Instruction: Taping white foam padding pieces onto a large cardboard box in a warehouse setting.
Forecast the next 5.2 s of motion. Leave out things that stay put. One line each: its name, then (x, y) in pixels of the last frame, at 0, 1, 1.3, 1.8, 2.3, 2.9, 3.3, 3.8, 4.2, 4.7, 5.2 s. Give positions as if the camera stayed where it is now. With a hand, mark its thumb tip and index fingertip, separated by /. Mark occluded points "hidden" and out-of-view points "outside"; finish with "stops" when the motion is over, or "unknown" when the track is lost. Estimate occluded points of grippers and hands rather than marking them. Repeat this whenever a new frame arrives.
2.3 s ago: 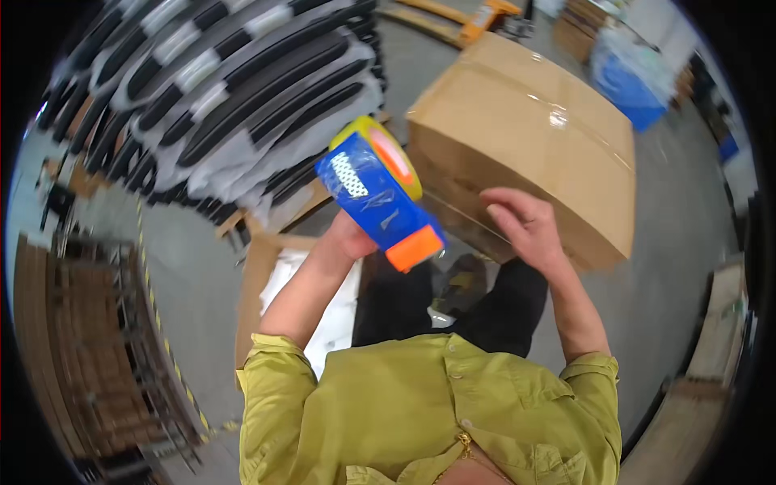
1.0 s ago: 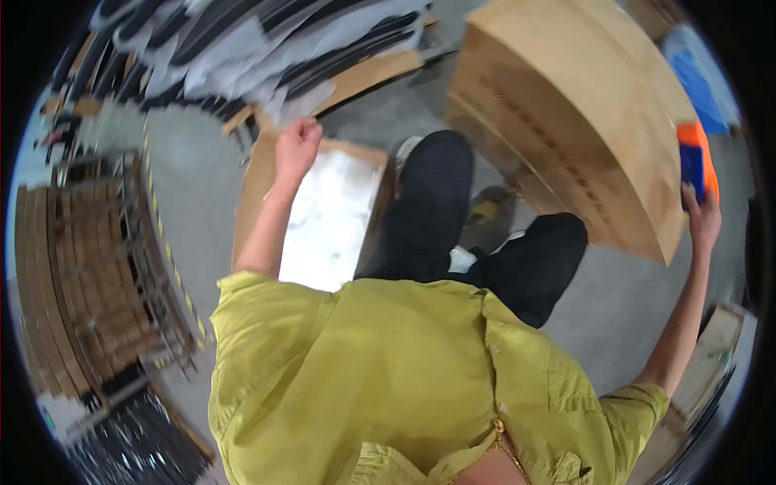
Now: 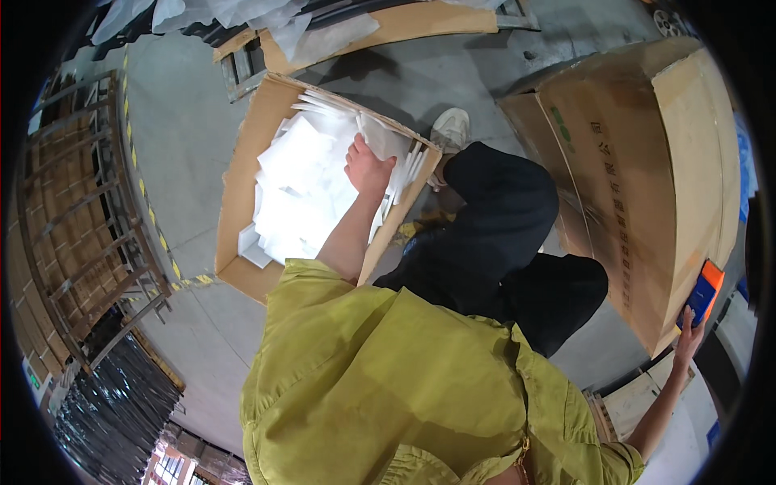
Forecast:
blue and orange tape dispenser: (702, 295) (704, 276) (708, 348) stops
stack of white foam sheets: hidden (289, 191) (447, 110) hidden (742, 244) (734, 230) (723, 237) (722, 228) (721, 234) (705, 218) (711, 240)
left hand: (394, 162)/(356, 132) (294, 206)/(278, 190) (409, 183)/(374, 68) unknown
right hand: (690, 310)/(693, 305) (691, 291)/(695, 288) (693, 330)/(728, 308) unknown

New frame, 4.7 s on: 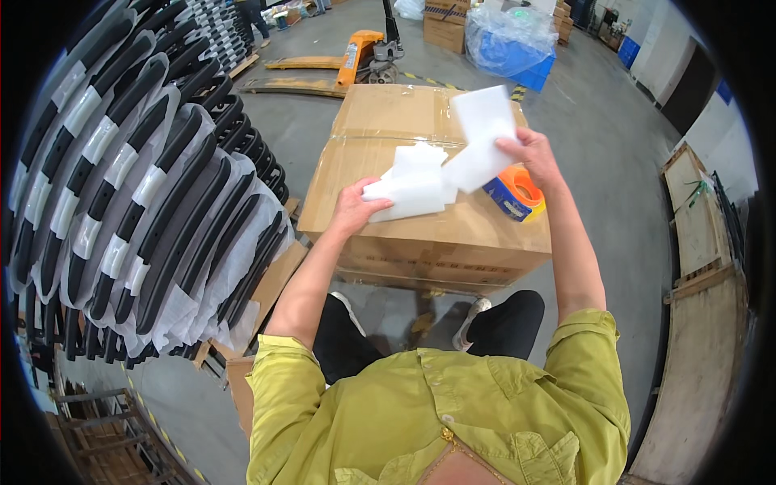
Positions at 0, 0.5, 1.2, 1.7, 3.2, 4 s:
stack of white foam sheets: (410, 189) (416, 192) (420, 201) (421, 213) (418, 209) (426, 213)
left hand: (393, 203)/(386, 183) (397, 208)/(389, 186) (396, 214)/(394, 200) (395, 220)/(395, 207) (391, 226)/(393, 197) (403, 229)/(403, 204)
right hand: (497, 142)/(494, 136) (451, 139)/(443, 130) (421, 135)/(412, 129) (440, 130)/(429, 125) (448, 155)/(436, 134) (434, 188)/(434, 155)

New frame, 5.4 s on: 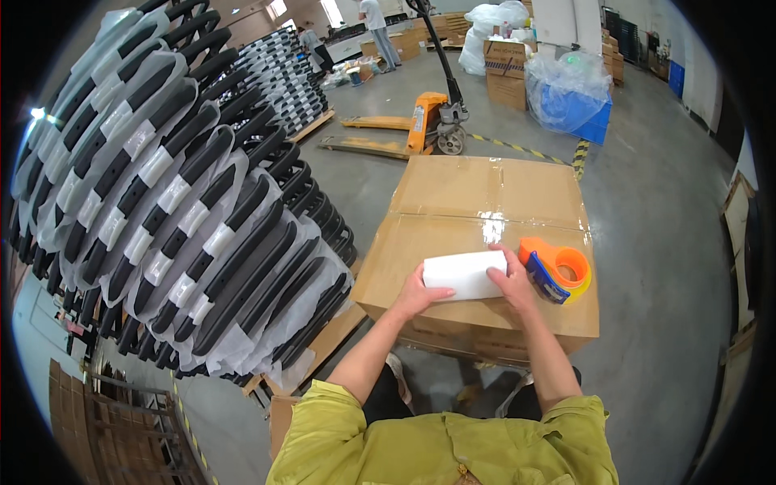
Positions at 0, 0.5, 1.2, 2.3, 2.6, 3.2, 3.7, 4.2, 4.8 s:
stack of white foam sheets: (464, 275) (472, 262) (480, 263) stops
stack of white foam sheets: hidden hidden hidden (306, 399) (383, 397) (434, 416) (431, 426) (440, 427) (465, 373)
left hand: (454, 294)/(445, 265) (311, 361)/(301, 352) (374, 430)/(345, 424) (296, 411)/(289, 398) (370, 407)/(367, 383) (430, 412)/(415, 369) (420, 395)/(424, 389) (428, 427)/(417, 392) (327, 429)/(302, 423)
right hand: (488, 268)/(491, 253) (494, 259)/(505, 255) (512, 244)/(532, 250) (449, 277)/(446, 252) (406, 357)/(402, 354) (432, 390)/(428, 384) (441, 412)/(438, 398) (452, 436)/(450, 417) (464, 388)/(466, 375)

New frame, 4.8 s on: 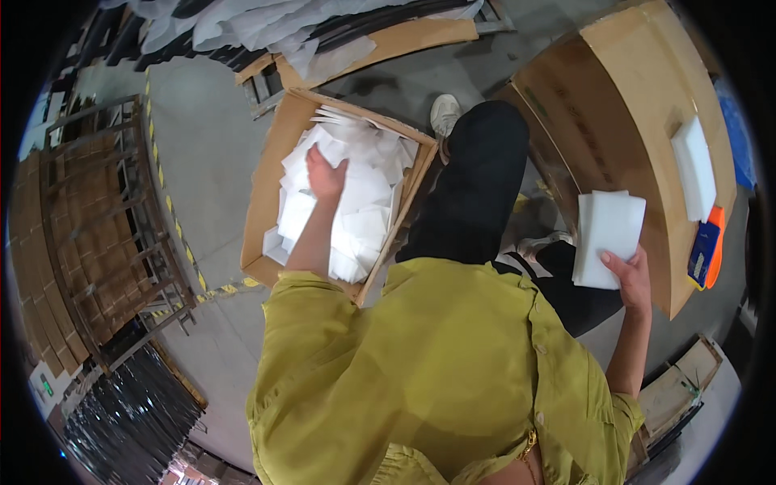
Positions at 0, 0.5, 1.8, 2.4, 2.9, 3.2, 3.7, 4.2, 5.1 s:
stack of white foam sheets: (609, 239) (586, 249) hidden (655, 74) (651, 88) (644, 88) (648, 106) (665, 209) (718, 174)
single white foam sheet: hidden hidden hidden hidden hidden hidden (678, 105) (710, 200) (691, 320)
left hand: (347, 158)/(314, 140) (306, 163)/(302, 154) unknown
right hand: (600, 256)/(602, 237) (581, 257)/(584, 243) unknown

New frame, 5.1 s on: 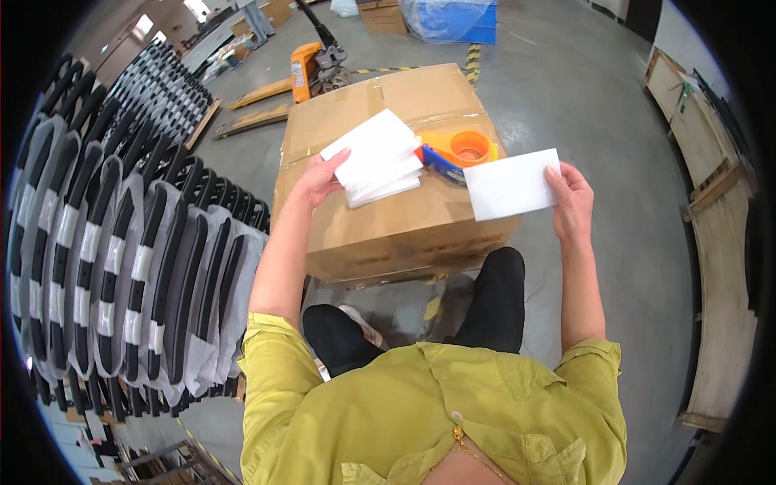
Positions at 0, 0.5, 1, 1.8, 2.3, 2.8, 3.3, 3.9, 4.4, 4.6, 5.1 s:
single white foam sheet: (513, 184) (440, 206) (334, 277) (226, 339) (214, 276) (198, 278) (178, 263) stops
left hand: (349, 150)/(352, 151) (374, 170)/(352, 137) (302, 308)/(305, 292) (201, 369)/(196, 363) (158, 289)/(163, 291) (164, 269)/(161, 271) (169, 277)/(164, 276) (177, 272)/(164, 267) (175, 270)/(166, 265) (170, 264)/(166, 264) (165, 271)/(162, 265)
right hand: (547, 168)/(546, 161) (466, 179)/(471, 166) (360, 232)/(361, 229) (223, 347)/(224, 345) (217, 280)/(218, 277) (197, 282)/(198, 280) (185, 272)/(190, 275) (184, 273)/(193, 278) (165, 258)/(171, 265) (173, 247)/(177, 244) (169, 256)/(170, 249)

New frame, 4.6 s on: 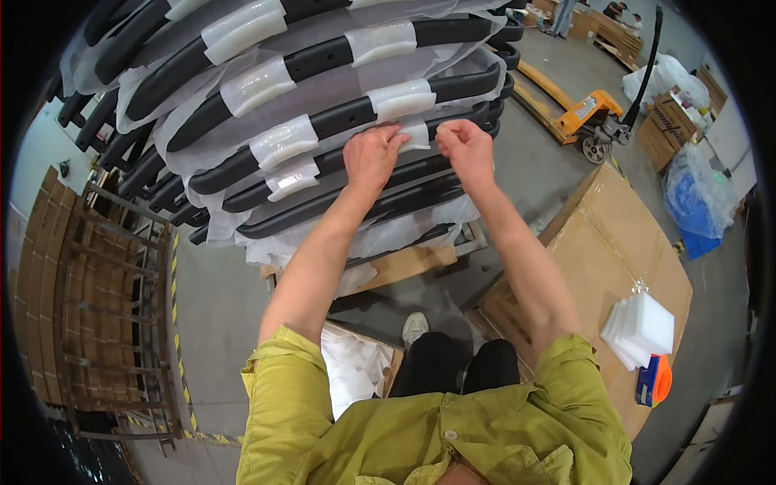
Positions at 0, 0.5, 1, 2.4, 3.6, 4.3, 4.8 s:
stack of white foam sheets: (628, 337) (628, 337) (628, 337) (628, 337) (625, 327) (631, 343) (610, 353)
stack of white foam sheets: (649, 324) (649, 324) (649, 324) (649, 324) (629, 307) (635, 324) (618, 335)
left hand: (408, 136)/(398, 125) (388, 129)/(390, 119) (616, 454)/(614, 428) (636, 154)/(625, 142) (630, 290)/(623, 293) (605, 345)/(630, 273) (580, 352)/(610, 281)
right hand: (435, 127)/(437, 129) (412, 123)/(419, 118) (591, 160)/(584, 147) outside (641, 330)/(642, 327) (624, 371)/(665, 332) (602, 382)/(648, 337)

